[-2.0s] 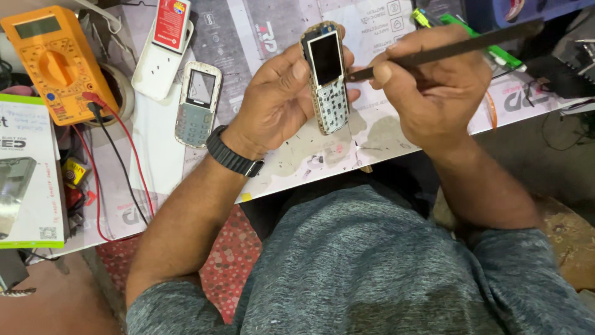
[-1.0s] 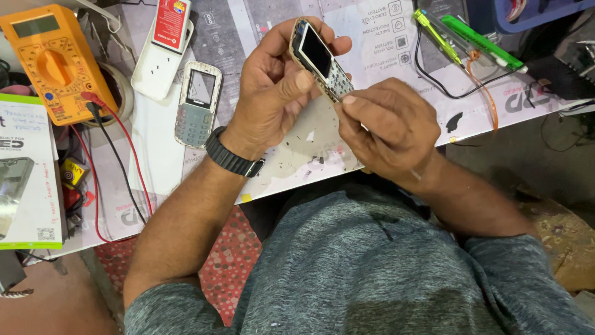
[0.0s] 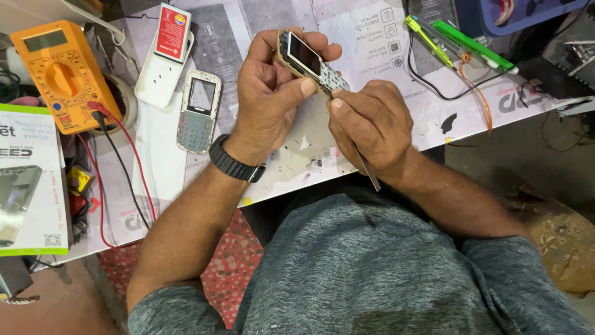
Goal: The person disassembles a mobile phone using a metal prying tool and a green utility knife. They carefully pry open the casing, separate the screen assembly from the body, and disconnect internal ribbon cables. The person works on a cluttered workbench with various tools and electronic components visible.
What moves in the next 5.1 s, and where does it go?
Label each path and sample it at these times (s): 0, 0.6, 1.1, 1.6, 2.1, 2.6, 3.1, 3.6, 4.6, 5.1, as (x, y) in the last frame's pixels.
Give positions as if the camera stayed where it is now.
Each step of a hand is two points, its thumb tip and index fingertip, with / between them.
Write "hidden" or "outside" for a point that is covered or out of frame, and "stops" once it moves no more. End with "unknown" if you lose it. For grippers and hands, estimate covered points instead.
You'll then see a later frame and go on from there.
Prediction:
opened keypad phone body: (312, 65) (312, 67) (316, 69) (333, 84) (338, 86) (338, 81) (337, 75) (331, 63) (337, 76) (337, 78)
flat metal prying tool: (358, 154) (364, 138) (374, 158) (394, 124) (401, 116) (402, 82) (398, 35) (374, 83) (394, 79) (402, 74)
left hand: (313, 84)/(299, 47) (309, 84)/(297, 46) (312, 90)/(307, 42) (324, 110)/(333, 45) (331, 111)/(331, 34) (336, 100)/(327, 31) (338, 89)/(322, 24) stops
right hand: (331, 106)/(337, 103) (329, 103)/(339, 99) (333, 116)/(345, 114) (340, 104)/(356, 96) (344, 97)/(360, 90) (351, 79)/(360, 75) (347, 54)/(355, 51) (342, 71)/(353, 66) (349, 69)/(358, 65) (353, 69)/(364, 69)

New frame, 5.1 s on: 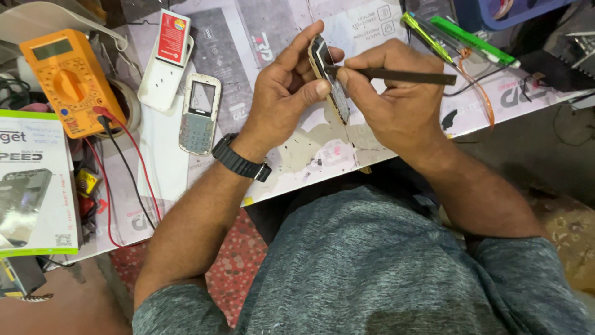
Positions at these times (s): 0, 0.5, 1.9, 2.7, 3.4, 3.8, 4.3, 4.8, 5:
opened keypad phone body: (329, 80) (320, 87) (319, 97) (319, 99) (318, 101) (320, 101) (322, 108) (310, 124) (306, 133)
flat metal prying tool: (390, 74) (420, 85) hidden hidden (364, 163) (369, 160) (389, 122) (411, 79) (422, 65)
left hand: (328, 88)/(316, 24) (304, 89)/(307, 29) (297, 80)/(322, 42) (301, 91)/(322, 41) (296, 102)/(324, 48) (297, 102)/(326, 53) (302, 97)/(337, 62) (310, 98)/(338, 106) (309, 106)/(334, 124)
right hand: (342, 71)/(353, 71) (360, 83)/(373, 77) (329, 105)/(338, 56) (327, 106)/(355, 78) (336, 131)/(343, 128) (331, 126)/(344, 117) (345, 88)/(357, 65) (390, 84)/(385, 77) (390, 88)/(377, 85)

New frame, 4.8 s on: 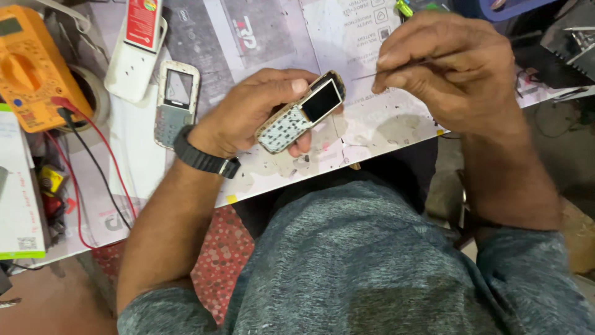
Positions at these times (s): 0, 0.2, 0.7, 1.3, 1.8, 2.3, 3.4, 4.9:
opened keypad phone body: (300, 113) (296, 123) (298, 98) (268, 54) (265, 62) (254, 61) (262, 46) (315, 63)
flat metal prying tool: (414, 64) (426, 49) (379, 34) (366, 9) (430, 24) (391, 63) (358, 31) hidden
left hand: (301, 84)/(331, 92) (300, 94)/(327, 112) (226, 17)/(327, 84) (303, 71)/(300, 21) (296, 79)/(298, 45) (279, 75)/(285, 45) (224, 40)/(288, 5) (321, 86)/(333, 58)
right hand: (391, 70)/(384, 62) (389, 74)/(375, 70) (340, 79)/(338, 55) (323, 51)/(317, 41) (419, 30)/(372, 43) (347, 63)/(351, 53) (322, 70)/(316, 57) (322, 68)/(342, 26)

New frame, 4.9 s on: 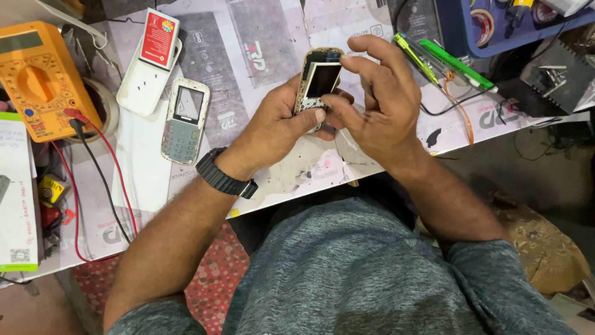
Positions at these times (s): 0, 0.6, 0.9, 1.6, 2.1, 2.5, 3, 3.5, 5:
opened keypad phone body: (318, 89) (318, 93) (318, 93) (318, 102) (320, 130) (320, 113) (322, 106) stops
flat metal prying tool: hidden hidden hidden hidden (437, 78) (423, 90) (408, 103) (396, 113) hidden
left hand: (322, 111)/(334, 86) (319, 117)/(335, 89) (318, 118)/(335, 90) (316, 125)/(337, 90) (319, 141)/(340, 124) (316, 128)/(337, 97) (319, 124)/(337, 86) (316, 128)/(336, 87) (298, 149)/(331, 83)
right hand: (325, 95)/(348, 60) (330, 99)/(355, 87) (331, 99)/(354, 87) (338, 97)/(354, 76) (427, 86)/(391, 88) (343, 115)/(356, 81) (329, 113)/(349, 79) (340, 106)/(359, 90) (339, 134)/(343, 126)

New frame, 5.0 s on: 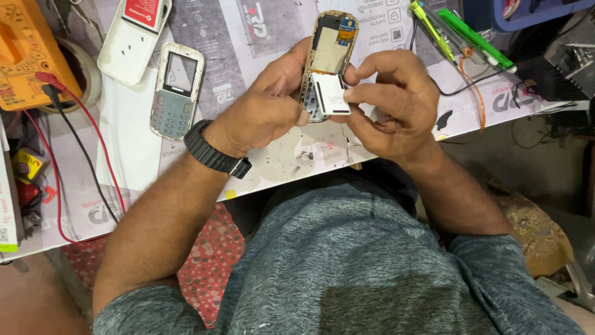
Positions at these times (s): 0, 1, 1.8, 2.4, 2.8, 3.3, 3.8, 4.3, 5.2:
opened keypad phone body: (329, 67) (325, 65) (325, 83) (327, 92) (326, 93) (326, 99) (325, 103) (322, 106) (326, 104)
flat metal prying tool: hidden hidden (462, 69) (463, 69) (466, 67) (457, 72) (423, 74) (415, 86) (389, 33)
left hand: (300, 118)/(339, 43) (307, 82)/(338, 46) (294, 58)/(347, 73) (298, 64)/(347, 88) (316, 71)/(354, 81) (322, 71)/(353, 93) (321, 73)/(348, 99) (324, 77)/(343, 110) (328, 83)/(345, 105)
right hand: (345, 103)/(351, 92) (370, 106)/(357, 89) (433, 65)/(395, 56) (435, 68)/(401, 60) (468, 58)/(412, 68) (406, 76)/(412, 68) (373, 83)/(386, 73) (370, 94)/(371, 80) (357, 52)/(355, 52)

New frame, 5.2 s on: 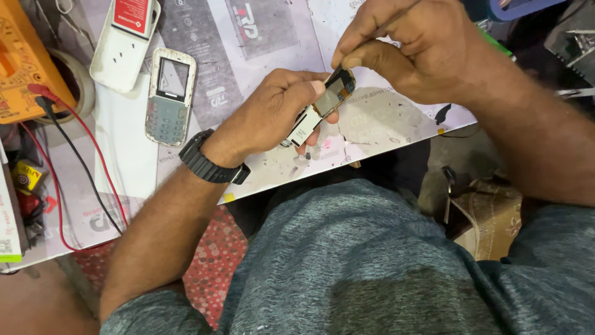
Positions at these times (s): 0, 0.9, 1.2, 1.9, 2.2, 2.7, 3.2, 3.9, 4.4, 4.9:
opened keypad phone body: (319, 108) (318, 108) (316, 109) (313, 100) (310, 91) (304, 82) (304, 85) (315, 72) (295, 62) (304, 59)
flat metal prying tool: (377, 33) (435, 28) (429, 30) (456, 48) (392, 125) (376, 111) (412, 80) (422, 46) (382, 62) (403, 48)
left hand: (319, 87)/(338, 107) (310, 86)/(347, 89) (311, 81)/(345, 83) (305, 69)/(337, 69) (297, 69)/(328, 57) (286, 59)/(320, 45) (281, 50)/(322, 55) (295, 33)/(334, 40) (272, 22)/(313, 26) (291, 16)/(323, 19)
right hand: (346, 55)/(343, 55) (385, 41)/(389, 34) (380, 46)/(386, 39) (430, 59)/(408, 60) (366, 109)/(363, 104) (352, 109)/(348, 105) (416, 81)/(377, 90) (428, 43)/(400, 57) (422, 25)/(385, 51) (413, 21)/(395, 39)

